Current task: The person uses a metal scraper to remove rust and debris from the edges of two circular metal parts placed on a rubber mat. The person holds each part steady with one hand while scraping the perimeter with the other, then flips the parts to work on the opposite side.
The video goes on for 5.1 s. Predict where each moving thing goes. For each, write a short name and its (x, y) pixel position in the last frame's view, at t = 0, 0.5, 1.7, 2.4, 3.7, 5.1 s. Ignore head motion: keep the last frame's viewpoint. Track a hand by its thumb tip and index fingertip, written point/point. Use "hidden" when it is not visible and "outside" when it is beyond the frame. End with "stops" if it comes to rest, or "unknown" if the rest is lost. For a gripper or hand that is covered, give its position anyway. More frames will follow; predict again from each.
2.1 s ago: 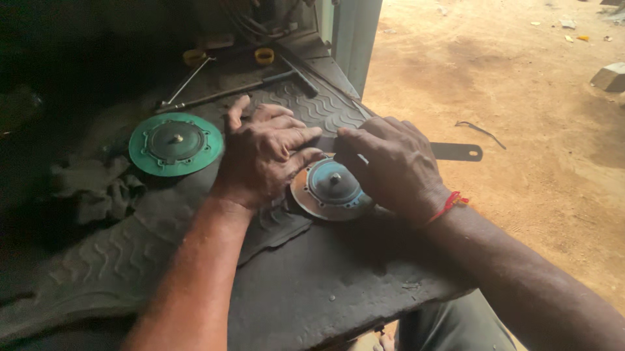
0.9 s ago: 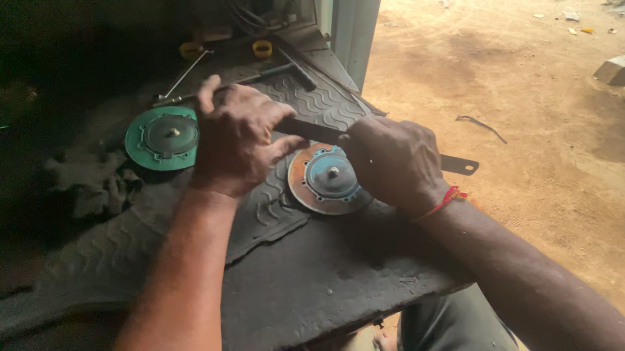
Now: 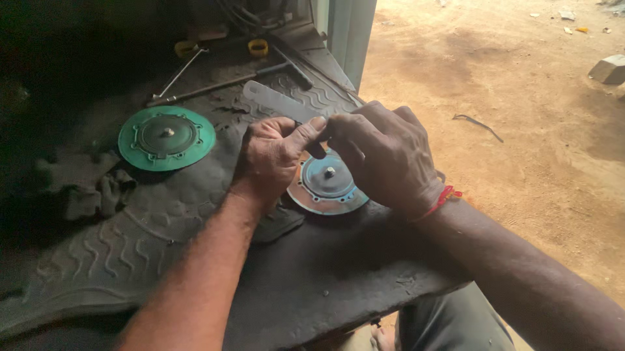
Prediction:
flat metal hacksaw blade scraper: (325, 125) (322, 123) (321, 123) (322, 129) (485, 165) (473, 144)
left hand: (321, 120)/(324, 146) (312, 127)/(317, 111) (321, 136)/(322, 125) (313, 137)/(320, 131) (325, 179)/(309, 135) (338, 201)/(324, 137)
right hand: (332, 140)/(331, 121) (330, 144)/(330, 126) (337, 138)/(328, 120) (327, 150)/(331, 134) (387, 151)/(372, 135) (373, 155)/(359, 152)

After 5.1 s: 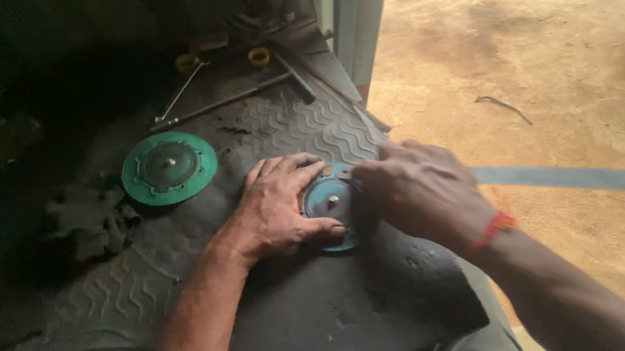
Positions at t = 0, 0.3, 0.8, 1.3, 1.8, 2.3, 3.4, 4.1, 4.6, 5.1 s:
flat metal hacksaw blade scraper: (480, 175) (483, 190) (481, 195) (481, 196) (478, 198) (475, 194) (472, 175) (472, 171) (524, 175) (486, 160)
left hand: (337, 235)/(323, 164) (322, 240)/(311, 212) (346, 237)/(319, 188) (370, 203)/(328, 148) (388, 193)/(332, 128) (371, 264)/(298, 169) (368, 238)/(317, 151) (349, 252)/(313, 143) (347, 258)/(302, 141) (351, 258)/(313, 152)
right hand: (372, 186)/(359, 180) (376, 190)/(364, 177) (374, 189)/(367, 177) (374, 188)/(367, 176) (369, 191)/(362, 179) (371, 186)/(361, 176) (355, 187)/(351, 181) (352, 185)/(345, 186) (397, 183)/(388, 177) (365, 176)/(358, 177)

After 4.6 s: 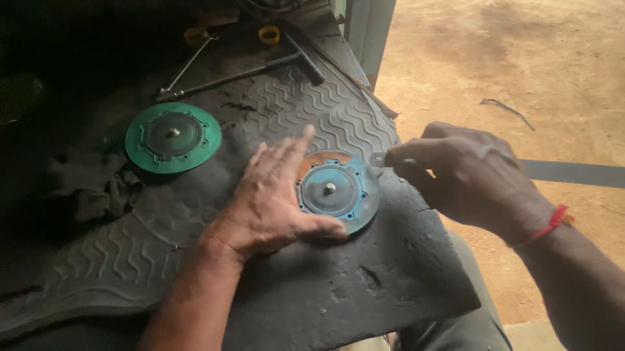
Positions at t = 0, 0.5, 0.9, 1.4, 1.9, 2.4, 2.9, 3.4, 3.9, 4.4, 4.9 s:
flat metal hacksaw blade scraper: (525, 169) (489, 152) (493, 155) (490, 151) (495, 163) (487, 154) (485, 152) (545, 207) (571, 226) (459, 195) (457, 198)
rusty disc with blue and tan faces: (331, 193) (330, 187) (333, 188) (330, 188) (331, 190) (328, 190) (333, 189) (333, 195) (336, 189) (287, 128) (295, 127)
left hand: (343, 238)/(308, 120) (347, 238)/(318, 132) (346, 238)/(317, 129) (345, 239)/(313, 130) (342, 238)/(313, 128) (345, 241)/(314, 127) (347, 239)/(316, 128) (345, 246)/(322, 137) (349, 250)/(332, 145) (242, 115)/(261, 124) (250, 132)/(262, 125)
right hand: (398, 169)/(391, 163) (368, 159)/(361, 161) (368, 155)/(361, 161) (368, 158)/(362, 165) (377, 163)/(373, 170) (366, 160)/(362, 165) (368, 162)/(363, 166) (407, 194)/(404, 189) (431, 202)/(435, 193) (443, 200)/(442, 191) (444, 205)/(445, 191)

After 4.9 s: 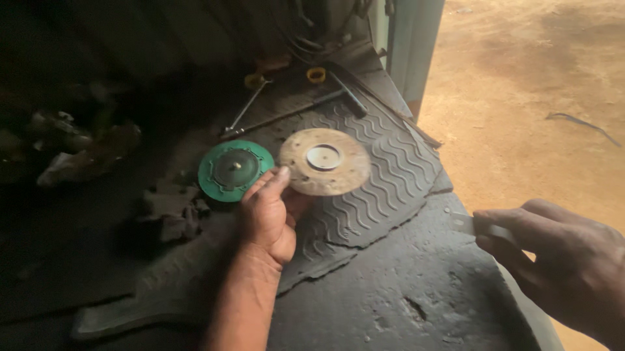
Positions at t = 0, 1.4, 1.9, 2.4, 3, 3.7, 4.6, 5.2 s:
flat metal hacksaw blade scraper: (493, 229) (549, 217) (528, 214) (513, 195) (517, 202) (529, 197) (501, 178) (526, 211)
rusty disc with blue and tan faces: (324, 162) (351, 193) (351, 195) stops
left hand: (284, 169)/(295, 161) (348, 200)/(316, 160) (346, 205)/(334, 177) (347, 204)/(335, 178) (347, 207)/(337, 179) (347, 207)/(337, 179) (347, 205)/(338, 179) (342, 207)/(333, 181)
right hand: (479, 236)/(480, 221) (422, 209)/(407, 200) (411, 191)/(392, 191) (388, 181)/(381, 185) (392, 191)/(390, 193) (402, 188)/(399, 193) (389, 187)/(377, 187) (399, 204)/(396, 205)

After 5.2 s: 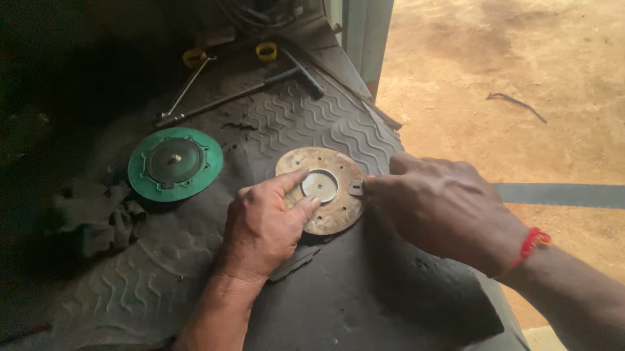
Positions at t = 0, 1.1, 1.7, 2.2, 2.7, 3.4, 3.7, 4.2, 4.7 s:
flat metal hacksaw blade scraper: (504, 193) (513, 213) (505, 189) (520, 207) (490, 173) (473, 164) (452, 149) (463, 156) (521, 196)
left hand: (314, 200)/(303, 171) (313, 200)/(299, 169) (314, 198)/(302, 168) (313, 202)/(299, 173) (318, 202)/(304, 174) (318, 202)/(305, 172) (318, 201)/(306, 172) (315, 201)/(304, 170) (295, 178)/(277, 146)
right hand: (375, 193)/(371, 194) (373, 189)/(368, 191) (375, 185)/(372, 190) (379, 190)/(375, 192) (372, 182)/(371, 186) (362, 175)/(353, 181) (347, 167)/(350, 173) (348, 173)/(344, 175) (381, 189)/(362, 185)

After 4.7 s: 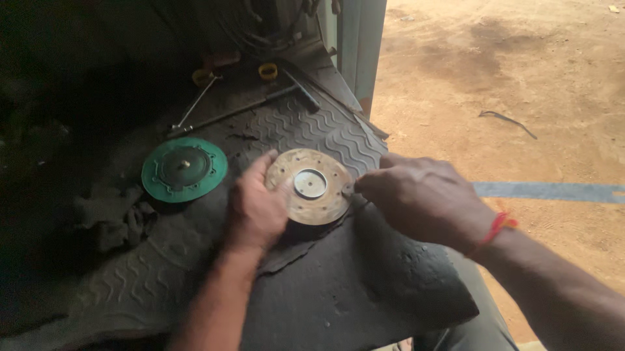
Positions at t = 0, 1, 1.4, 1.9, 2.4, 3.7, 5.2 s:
flat metal hacksaw blade scraper: (490, 190) (443, 155) (428, 154) (488, 193) (501, 207) (496, 218) (464, 191)
rusty disc with blue and tan faces: (310, 186) (308, 192) (306, 194) (308, 189) (311, 194) (304, 197) (302, 202)
left hand: (293, 179)/(277, 151) (288, 183)/(274, 143) (289, 185)/(271, 142) (300, 180)/(262, 146) (299, 185)/(275, 155) (289, 187)/(284, 158) (285, 190)/(284, 162)
right hand: (369, 186)/(353, 185) (343, 172)/(335, 174) (331, 179)/(324, 179) (367, 203)/(356, 198) (385, 205)/(372, 191) (378, 218)/(360, 199) (348, 196)/(341, 194)

